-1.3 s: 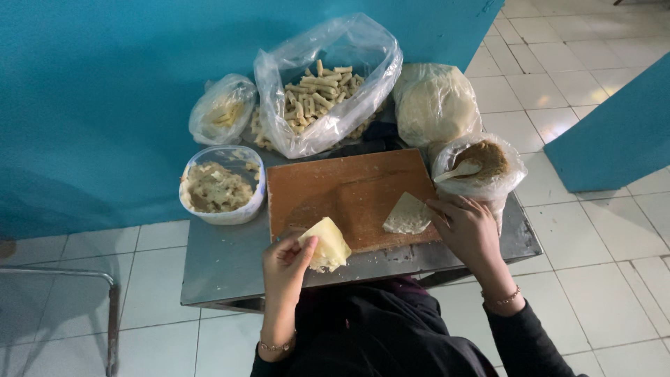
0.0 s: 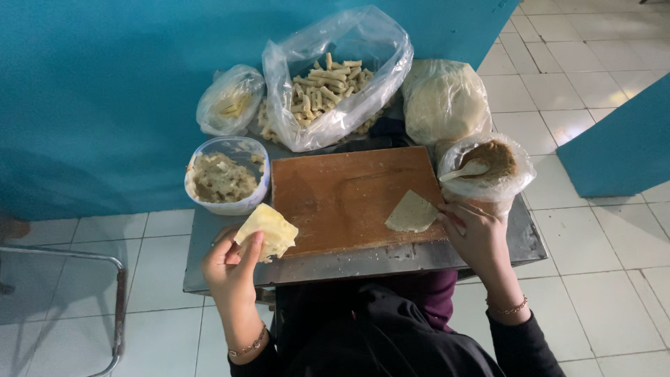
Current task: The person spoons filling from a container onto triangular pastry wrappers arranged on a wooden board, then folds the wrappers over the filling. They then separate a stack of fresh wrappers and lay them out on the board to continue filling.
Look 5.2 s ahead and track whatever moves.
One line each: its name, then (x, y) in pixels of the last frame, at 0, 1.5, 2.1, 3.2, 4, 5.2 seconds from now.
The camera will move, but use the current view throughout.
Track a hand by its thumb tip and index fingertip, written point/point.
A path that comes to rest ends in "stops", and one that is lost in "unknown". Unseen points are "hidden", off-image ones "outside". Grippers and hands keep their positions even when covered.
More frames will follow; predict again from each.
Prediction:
stack of yellow pastry wrappers: (268, 230) (289, 231) (301, 232) (320, 226) (352, 259) (311, 233)
thin triangular pastry wrapper: hidden hidden hidden hidden (368, 240) (360, 217)
left hand: (260, 235)/(254, 224) (282, 235)/(275, 225) (297, 236)/(290, 228) (314, 238)/(313, 223) (354, 260)/(355, 232) (305, 235)/(298, 213)
right hand: (439, 215)/(443, 205) (440, 222)/(444, 206) (439, 222)/(442, 207) (439, 223)/(442, 207) (374, 239)/(363, 222) (360, 237)/(352, 228)

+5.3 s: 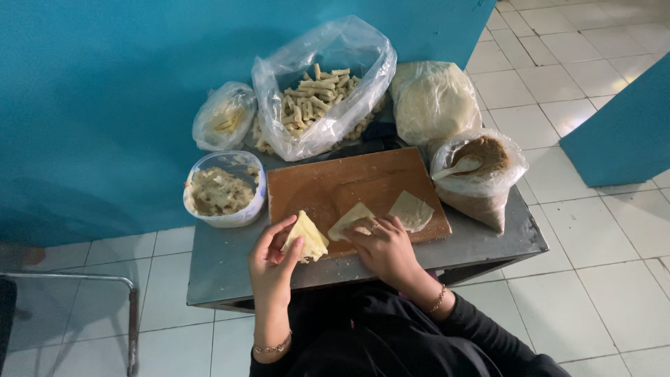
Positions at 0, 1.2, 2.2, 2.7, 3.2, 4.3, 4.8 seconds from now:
stack of yellow pastry wrappers: (307, 238) (337, 239) (343, 239) (342, 236) (341, 242) (356, 232) (334, 240)
left hand: (301, 240)/(293, 219) (339, 252)/(328, 227) (342, 259)/(335, 230) (344, 252)/(331, 227) (339, 255)/(328, 234) (348, 265)/(342, 252) (346, 258)/(345, 247)
right hand: (353, 242)/(343, 233) (346, 255)/(348, 237) (357, 248)/(354, 241) (357, 247)/(353, 240) (360, 251)/(357, 239) (357, 257)/(359, 242) (353, 267)/(357, 247)

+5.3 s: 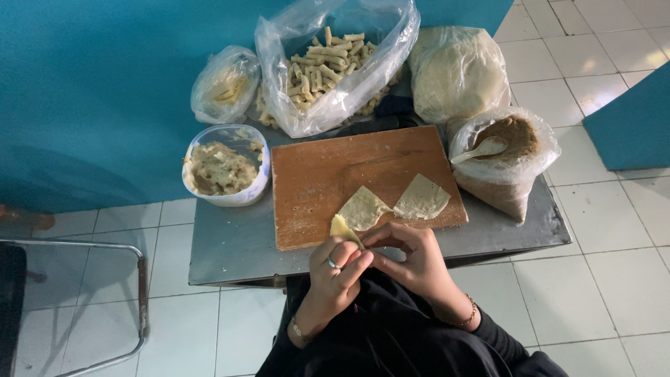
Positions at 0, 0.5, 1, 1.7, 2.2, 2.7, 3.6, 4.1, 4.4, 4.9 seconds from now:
stack of yellow pastry wrappers: (343, 229) (345, 227) (345, 225) (352, 221) (354, 217) (350, 219) (351, 228) (354, 235) (347, 233) (354, 263)
left hand: (358, 252)/(372, 249) (358, 250)/(360, 243) (368, 252)/(371, 255) (355, 245)/(343, 232) (367, 250)/(367, 237) (356, 241)/(339, 215) (357, 256)/(342, 231) (345, 249)/(328, 236) (336, 248)/(318, 236) (339, 250)/(329, 218)
right hand: (369, 257)/(368, 243) (372, 245)/(372, 239) (369, 248)/(371, 236) (374, 237)/(374, 231) (371, 239)/(374, 229) (364, 246)/(366, 239) (362, 248)/(366, 235) (375, 233)/(382, 233) (373, 243)/(381, 238) (371, 258)/(368, 246)

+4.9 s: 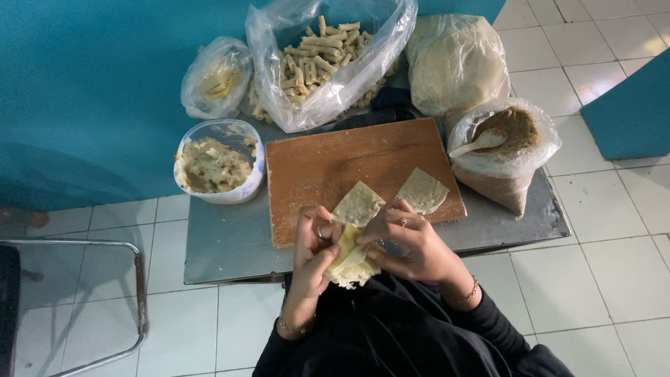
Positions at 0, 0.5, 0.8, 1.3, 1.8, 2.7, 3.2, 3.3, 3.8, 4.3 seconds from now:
stack of yellow pastry wrappers: (351, 261) (348, 257) (351, 258) (351, 254) (356, 258) (321, 241) (267, 233) (254, 231) (205, 242) (214, 240)
creased triangular pastry wrapper: hidden hidden hidden hidden hidden (330, 273) (300, 285) (297, 316) (296, 228) (299, 213)
left hand: (336, 247)/(326, 215) (335, 241)/(328, 213) (336, 242)/(329, 212) (336, 239)/(331, 211) (354, 239)/(347, 210) (314, 222)/(305, 208) (250, 217)/(232, 203) (237, 221)/(229, 210) (179, 233)/(156, 228) (190, 230)/(168, 224)
right hand: (368, 256)/(365, 243) (367, 248)/(355, 237) (368, 254)/(352, 222) (369, 242)/(349, 222) (370, 239)/(353, 232) (355, 294)/(341, 292) (339, 318)/(319, 310) (336, 328)/(317, 323) (295, 211)/(291, 206) (302, 193)/(299, 188)

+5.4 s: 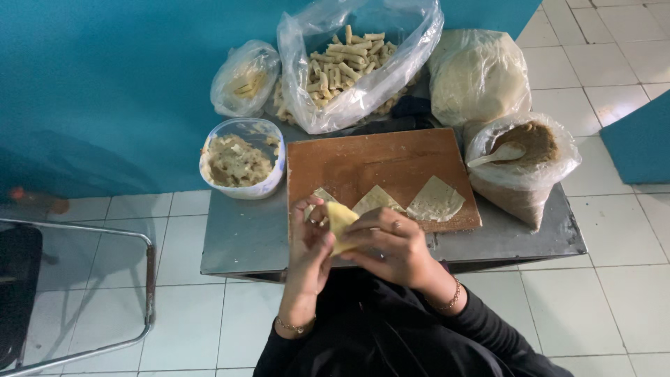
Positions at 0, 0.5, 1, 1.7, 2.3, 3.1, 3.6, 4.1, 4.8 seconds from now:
stack of yellow pastry wrappers: (342, 227) (356, 236) (350, 232) (369, 243) (287, 236) (330, 235) (364, 241) (360, 239) (365, 249)
ragged-edged pastry wrapper: hidden hidden hidden (396, 225) (470, 147) (404, 157) stops
left hand: (334, 235)/(318, 203) (360, 246)/(340, 220) (366, 252)/(364, 237) (345, 249)/(329, 223) (266, 238)/(248, 217) (321, 231)/(305, 216) (357, 249)/(347, 224) (372, 257)/(358, 233) (357, 257)/(342, 239)
right hand: (346, 253)/(346, 239) (368, 252)/(371, 234) (377, 242)/(378, 236) (418, 207)/(414, 207) (480, 125)/(479, 120) (374, 203)/(372, 190) (368, 247)/(369, 231) (378, 248)/(373, 245) (379, 254)/(377, 248)

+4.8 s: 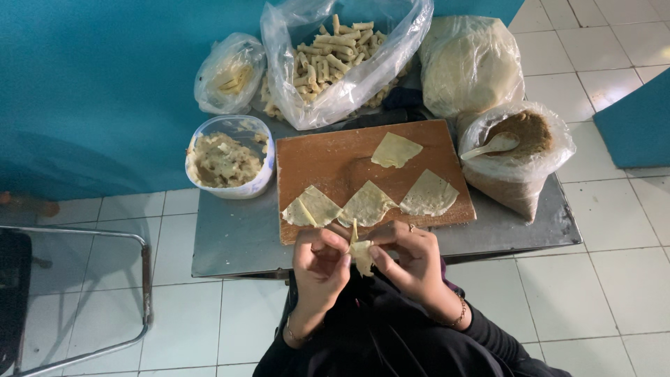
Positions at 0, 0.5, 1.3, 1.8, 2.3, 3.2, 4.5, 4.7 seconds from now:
stack of yellow pastry wrappers: (357, 247) (354, 245) (352, 231) (357, 233) (354, 226) (263, 250) stops
pale triangular pastry wrapper: hidden hidden hidden hidden (369, 241) (363, 221) (321, 165) (314, 164)
left hand: (350, 255)/(334, 237) (332, 257)/(310, 241) (349, 235)/(333, 211) (357, 246)/(353, 233) (356, 235)/(337, 205) (331, 258)/(314, 212) (256, 207)/(243, 194) (214, 216)/(202, 208)
right hand: (372, 251)/(370, 245) (388, 237)/(383, 236) (382, 236)/(374, 234) (366, 243)/(372, 240) (378, 235)/(387, 237) (391, 229)/(372, 212) (341, 161)/(343, 143) (315, 144)/(306, 130)

